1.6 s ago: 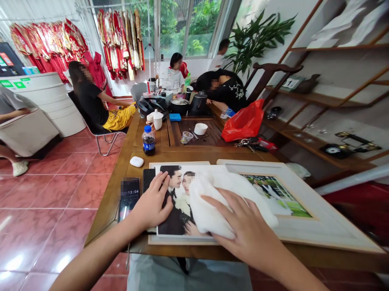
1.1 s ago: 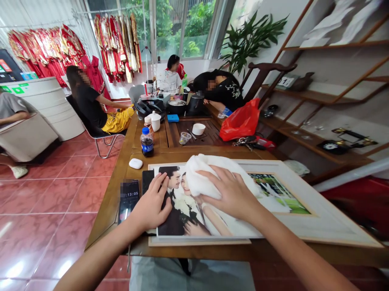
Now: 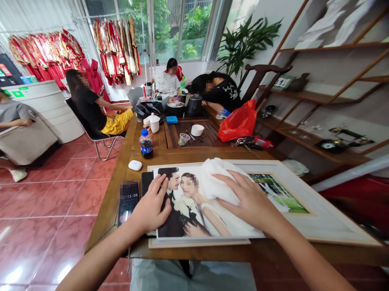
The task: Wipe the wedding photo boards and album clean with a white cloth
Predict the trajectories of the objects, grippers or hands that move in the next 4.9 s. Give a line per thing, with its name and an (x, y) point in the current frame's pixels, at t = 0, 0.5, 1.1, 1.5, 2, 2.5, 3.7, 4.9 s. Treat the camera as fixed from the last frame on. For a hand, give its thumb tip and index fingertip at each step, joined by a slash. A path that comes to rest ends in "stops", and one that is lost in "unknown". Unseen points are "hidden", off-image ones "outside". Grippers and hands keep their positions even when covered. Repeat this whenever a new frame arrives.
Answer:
white cloth: (224, 181) (261, 166) (279, 192) (289, 194) stops
wedding photo board with yellow stand: (204, 200) (204, 200) (204, 200) (204, 200) (202, 201) (212, 195) (212, 206) (205, 210)
left hand: (168, 200)/(171, 179) (168, 200)/(170, 179) (163, 192)/(167, 181) (155, 186)/(152, 194) (157, 188)/(153, 197) (158, 180)/(153, 190) (155, 216)/(167, 215) (167, 210)/(189, 204)
right hand: (217, 195)/(213, 177) (262, 172)/(264, 157) (264, 201)/(256, 186) (241, 192)/(243, 198) (230, 190)/(241, 200) unknown

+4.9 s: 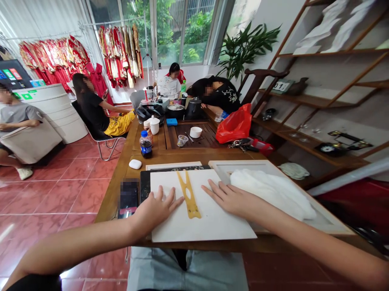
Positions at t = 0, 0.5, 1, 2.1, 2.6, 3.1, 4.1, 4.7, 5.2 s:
white cloth: (272, 192) (272, 192) (264, 190) (215, 193) (214, 193) (216, 210) (204, 198) (210, 182) (224, 205)
left hand: (164, 204)/(183, 199) (159, 205)/(183, 200) (168, 182)/(173, 174) (182, 195)/(179, 176) (182, 195)/(178, 175) (182, 194)/(181, 175) (173, 188)/(176, 175) stops
right hand: (222, 194)/(200, 187) (234, 198)/(206, 192) (243, 198)/(247, 176) (208, 218)/(196, 190) (208, 220)/(196, 194) (212, 247)/(188, 217) (202, 229)/(183, 202) (203, 202)/(192, 181) (219, 231)/(202, 204)

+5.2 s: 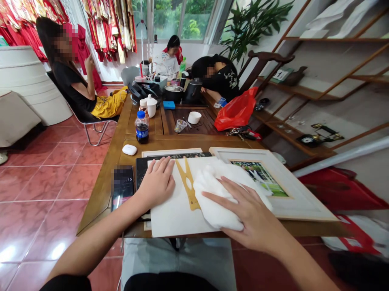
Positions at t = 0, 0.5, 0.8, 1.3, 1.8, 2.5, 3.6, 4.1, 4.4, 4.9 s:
white cloth: (228, 194) (195, 217) (191, 222) (233, 212) (199, 214) (233, 206) (232, 206) (216, 198) (209, 175) (218, 191)
right hand: (219, 219)/(204, 193) (193, 265)/(174, 223) (185, 275)/(164, 231) (217, 243)/(206, 210) (183, 259)/(170, 220) (213, 229)/(204, 201) (215, 234)/(205, 204) (201, 224)/(191, 196) (196, 197)/(189, 175) (208, 215)/(195, 189)

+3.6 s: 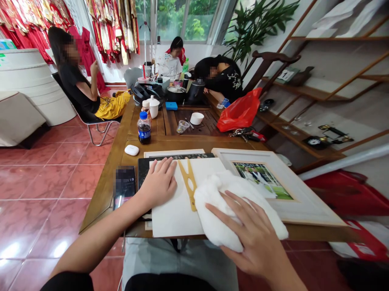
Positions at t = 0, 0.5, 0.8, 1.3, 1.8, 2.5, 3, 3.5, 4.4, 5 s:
white cloth: (234, 208) (218, 199) (211, 176) (220, 192) (223, 188) (234, 201) (219, 173) (230, 196) (228, 193) (219, 178)
right hand: (216, 236)/(206, 205) (202, 225)/(192, 197) (198, 198)/(190, 176) (210, 216)/(197, 190) (212, 209)/(200, 186) (223, 222)/(211, 198) (209, 187)/(200, 169) (222, 217)/(211, 192) (221, 216)/(209, 192) (213, 197)/(202, 178)

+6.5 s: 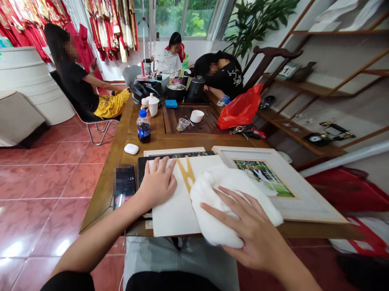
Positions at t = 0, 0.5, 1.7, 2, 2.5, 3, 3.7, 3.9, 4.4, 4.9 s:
white cloth: (230, 204) (208, 207) (235, 199) (233, 196) (201, 195) (233, 195) (225, 202) (228, 201) (209, 200) (229, 193)
left hand: (172, 175)/(174, 160) (173, 176)/(175, 161) (170, 168)/(158, 153) (169, 168)/(161, 156) (169, 169)/(161, 159) stops
right hand: (221, 234)/(203, 206) (197, 246)/(179, 214) (218, 217)/(208, 193) (214, 216)/(204, 192) (192, 228)/(174, 201) (216, 216)/(206, 193) (214, 227)/(201, 201) (213, 224)/(202, 199) (196, 232)/(182, 206) (215, 214)/(205, 191)

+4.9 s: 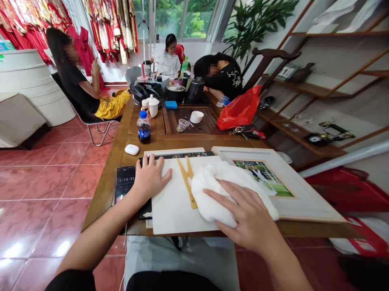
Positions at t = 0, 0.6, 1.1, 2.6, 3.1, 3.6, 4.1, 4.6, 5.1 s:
white cloth: (228, 192) (223, 180) (234, 193) (210, 201) (231, 201) (202, 201) (234, 203) (198, 209) (241, 210)
left hand: (170, 170)/(162, 161) (170, 170)/(162, 162) (171, 170)/(166, 157) (174, 173)/(172, 159) stops
right hand: (215, 214)/(205, 191) (214, 197)/(205, 178) (219, 210)/(211, 189) (199, 231)/(185, 204) (215, 226)/(205, 200) (190, 236)/(176, 207) (218, 228)/(208, 202) (184, 246)/(172, 216) (222, 233)/(215, 207)

